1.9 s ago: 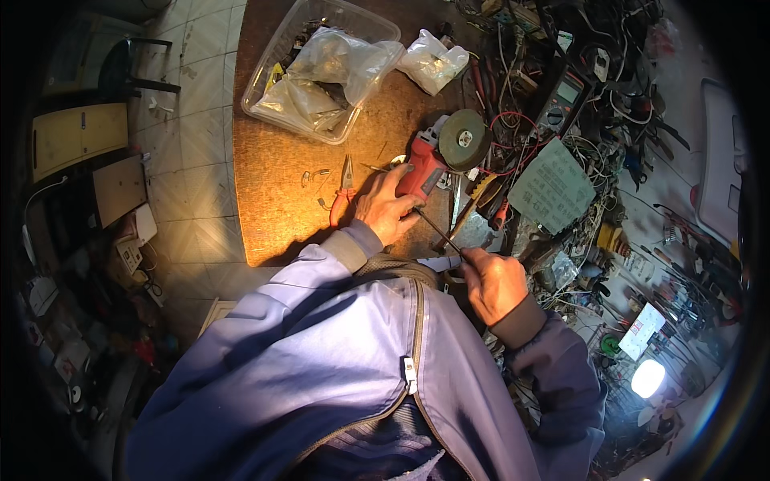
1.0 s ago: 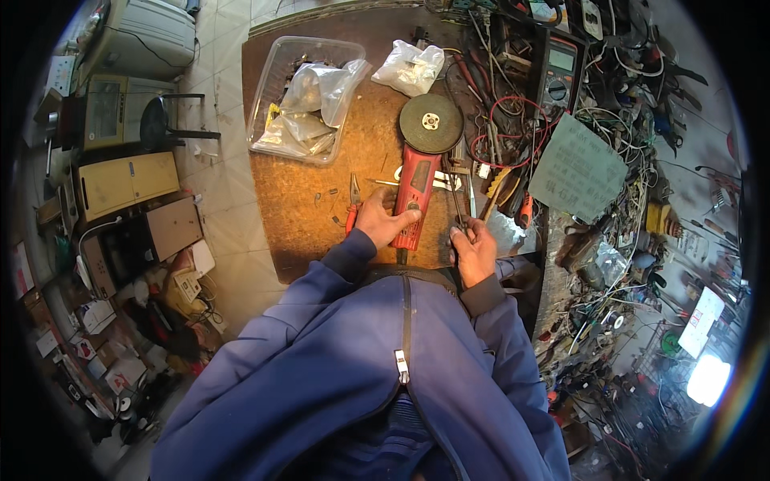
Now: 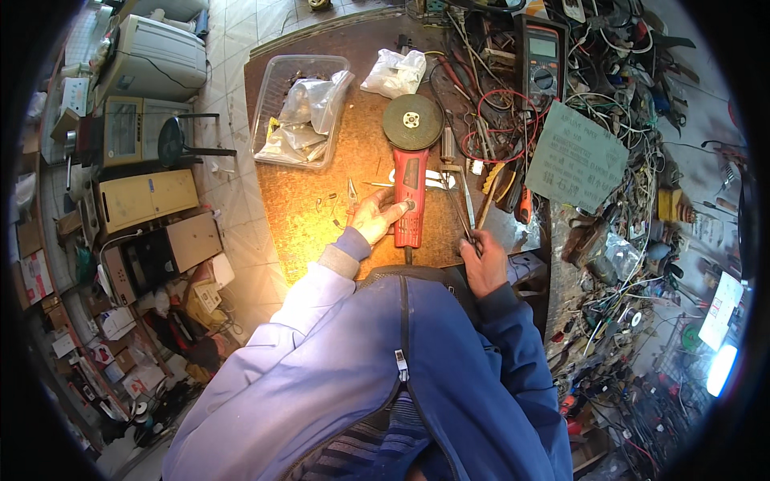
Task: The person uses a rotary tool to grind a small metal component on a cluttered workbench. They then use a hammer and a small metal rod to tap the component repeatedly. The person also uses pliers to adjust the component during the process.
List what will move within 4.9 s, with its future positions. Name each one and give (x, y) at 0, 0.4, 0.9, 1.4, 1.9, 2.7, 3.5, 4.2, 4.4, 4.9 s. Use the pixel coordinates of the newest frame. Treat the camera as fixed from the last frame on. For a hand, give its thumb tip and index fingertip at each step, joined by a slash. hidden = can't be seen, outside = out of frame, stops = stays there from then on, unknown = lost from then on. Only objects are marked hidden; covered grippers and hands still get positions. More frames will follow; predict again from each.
red angle grinder: (410, 170) (413, 170) (425, 167) (422, 169) (422, 165) (425, 164) (434, 169) (435, 169) (436, 169) (425, 168)
black-handled screwdriver: (467, 228) (464, 243) (475, 242) (476, 240) (471, 240) (462, 229) (454, 233) (454, 229) (453, 229) (492, 228)
left hand: (407, 205)/(404, 191) (422, 218)/(409, 195) (430, 216)/(406, 190) (431, 225)/(420, 210) (429, 215)/(409, 204) (434, 219)/(405, 199) (438, 224)/(408, 204) (440, 224)/(410, 204) (440, 224)/(411, 205) (431, 217)/(407, 201)
right hand: (462, 244)/(470, 234) (477, 267)/(479, 248) (496, 267)/(492, 249) (498, 266)/(495, 248) (493, 263)/(488, 246) (498, 258)/(479, 236) (485, 269)/(469, 240) (485, 258)/(470, 238) (480, 256)/(469, 238) (498, 246)/(506, 229)

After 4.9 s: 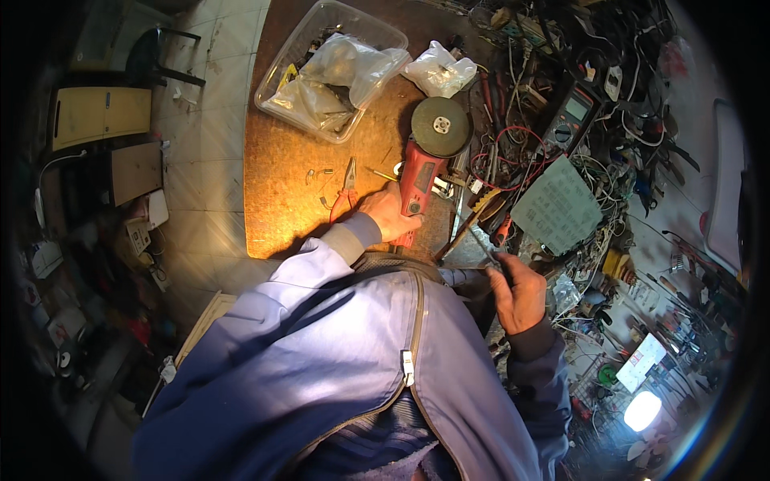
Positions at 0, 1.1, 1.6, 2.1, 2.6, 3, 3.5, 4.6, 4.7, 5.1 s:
black-handled screwdriver: (488, 254) (454, 258) (458, 254) (457, 250) (459, 241) (460, 242) (452, 241) (456, 240) (456, 240) (490, 239)
left hand: (417, 219)/(394, 194) (409, 206)/(399, 193) (412, 209)/(405, 198) (412, 211)/(403, 198) (423, 218)/(404, 194) (426, 220)/(403, 195) (422, 220)/(406, 195) (423, 220)/(405, 197) (422, 217)/(406, 192) (417, 213)/(411, 199)
right hand: (492, 271)/(499, 257) (463, 282)/(467, 267) (469, 278)/(470, 262) (472, 278)/(471, 259) (475, 262)/(480, 258) (476, 268)/(477, 258) (470, 278)/(467, 257) (474, 267)/(474, 255) (472, 266)/(473, 255) (488, 259)/(493, 249)

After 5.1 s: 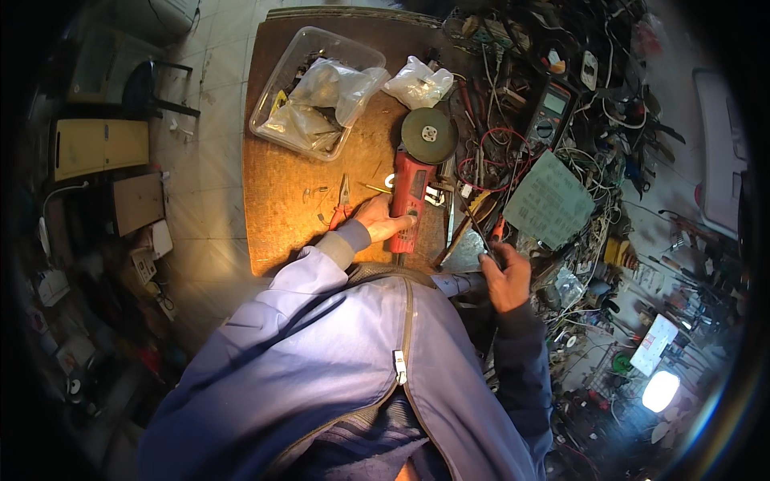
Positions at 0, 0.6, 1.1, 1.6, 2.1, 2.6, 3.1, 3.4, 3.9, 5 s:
black-handled screwdriver: (482, 238) (425, 229) (452, 249) (439, 227) (431, 223) (435, 229) (435, 228) (433, 230) (429, 236) (425, 241)
small carbon brush with spring: (322, 189) (322, 189) (322, 189) (322, 189) (322, 189) (329, 186) (339, 209) (327, 218) (314, 206) (320, 221)
left hand: (411, 221)/(404, 209) (397, 205)/(397, 200) (391, 203)/(388, 199) (310, 222)/(308, 220) (310, 204)/(306, 190) (329, 193)/(329, 186) (334, 217)/(338, 207) (318, 211)/(322, 200) (305, 194)/(308, 191) (328, 227)/(325, 220)
right hand: (482, 257)/(487, 247) (425, 243)/(425, 237) (454, 267)/(459, 252) (439, 242)/(446, 229) (427, 237)/(436, 223) (442, 242)/(454, 226) (432, 241)/(442, 223) (426, 245)/(435, 227) (423, 251)/(432, 234) (419, 256)/(425, 242)

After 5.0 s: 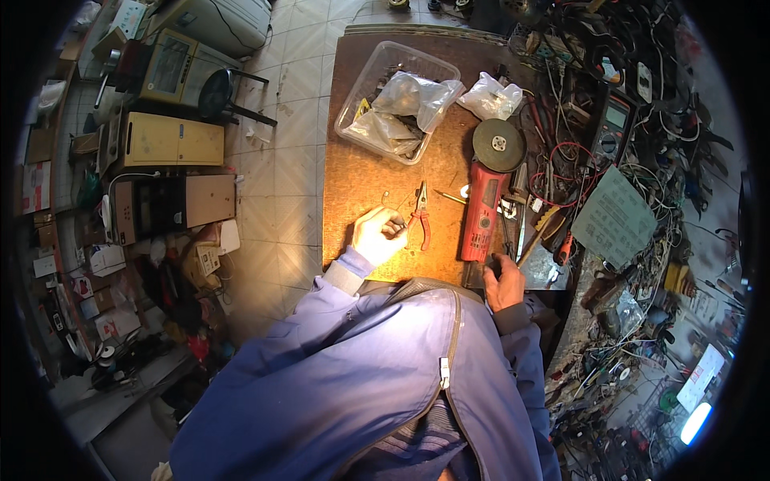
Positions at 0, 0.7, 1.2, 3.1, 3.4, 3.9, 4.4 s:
small carbon brush with spring: (396, 226) (412, 232) (410, 252) hidden hidden hidden hidden
left hand: (403, 232)/(401, 225) (419, 242)/(415, 226) (422, 252)/(414, 244) (465, 243)/(459, 236) (487, 240)/(478, 233) unknown
right hand: (488, 269)/(496, 256) (485, 258)/(488, 245) (447, 262)/(445, 248) (519, 256)/(519, 245) (579, 242)/(577, 235) (639, 215)/(639, 209) (660, 208)/(661, 206)

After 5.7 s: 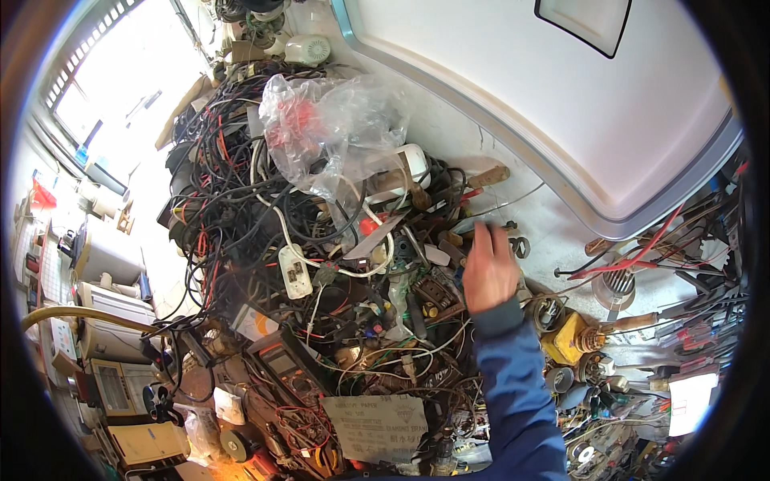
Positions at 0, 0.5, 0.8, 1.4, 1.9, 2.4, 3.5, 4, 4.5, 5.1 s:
long metal file with wooden handle: (463, 190) (450, 188) (459, 207) (389, 448) outside outside stops
left hand: (295, 469)/(286, 463) (300, 473)/(292, 468) (300, 471)/(294, 466) (260, 475)/(271, 471) outside outside outside outside outside outside
right hand: (476, 247)/(478, 225) (467, 186)/(473, 182) (484, 208)/(488, 202) outside outside outside stops

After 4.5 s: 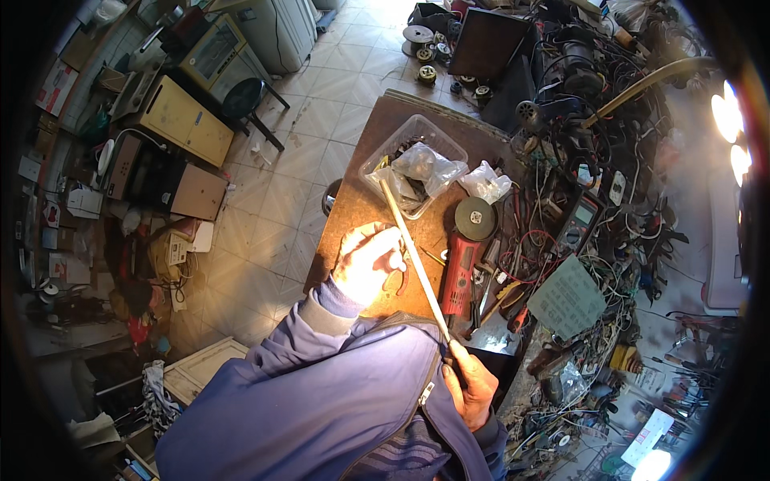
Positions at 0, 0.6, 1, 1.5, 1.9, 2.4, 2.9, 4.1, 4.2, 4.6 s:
small carbon brush with spring: (401, 242) (403, 249) (407, 251) (406, 257) (404, 268) (380, 278) (383, 267) (393, 269) (384, 258) (396, 266)
long metal file with wooden handle: (421, 272) (421, 274) (422, 274) (419, 276) (416, 274) (440, 268) (402, 280) (408, 279) (404, 284) (411, 275)
left hand: (398, 251)/(404, 252) (404, 265)/(407, 259) (403, 267)/(405, 261) (401, 263)/(404, 261) (399, 270)/(401, 271) (376, 270)/(377, 278) (372, 258)/(385, 262) (386, 270)/(389, 270) (386, 272)/(389, 271) (390, 274)/(395, 268)
right hand: (444, 368)/(453, 341) (443, 368)/(453, 343) (443, 368)/(453, 343) (442, 369)/(452, 344) (443, 368)/(451, 342) (455, 369)/(465, 345) (437, 376)/(444, 353) (433, 375)/(440, 350) stops

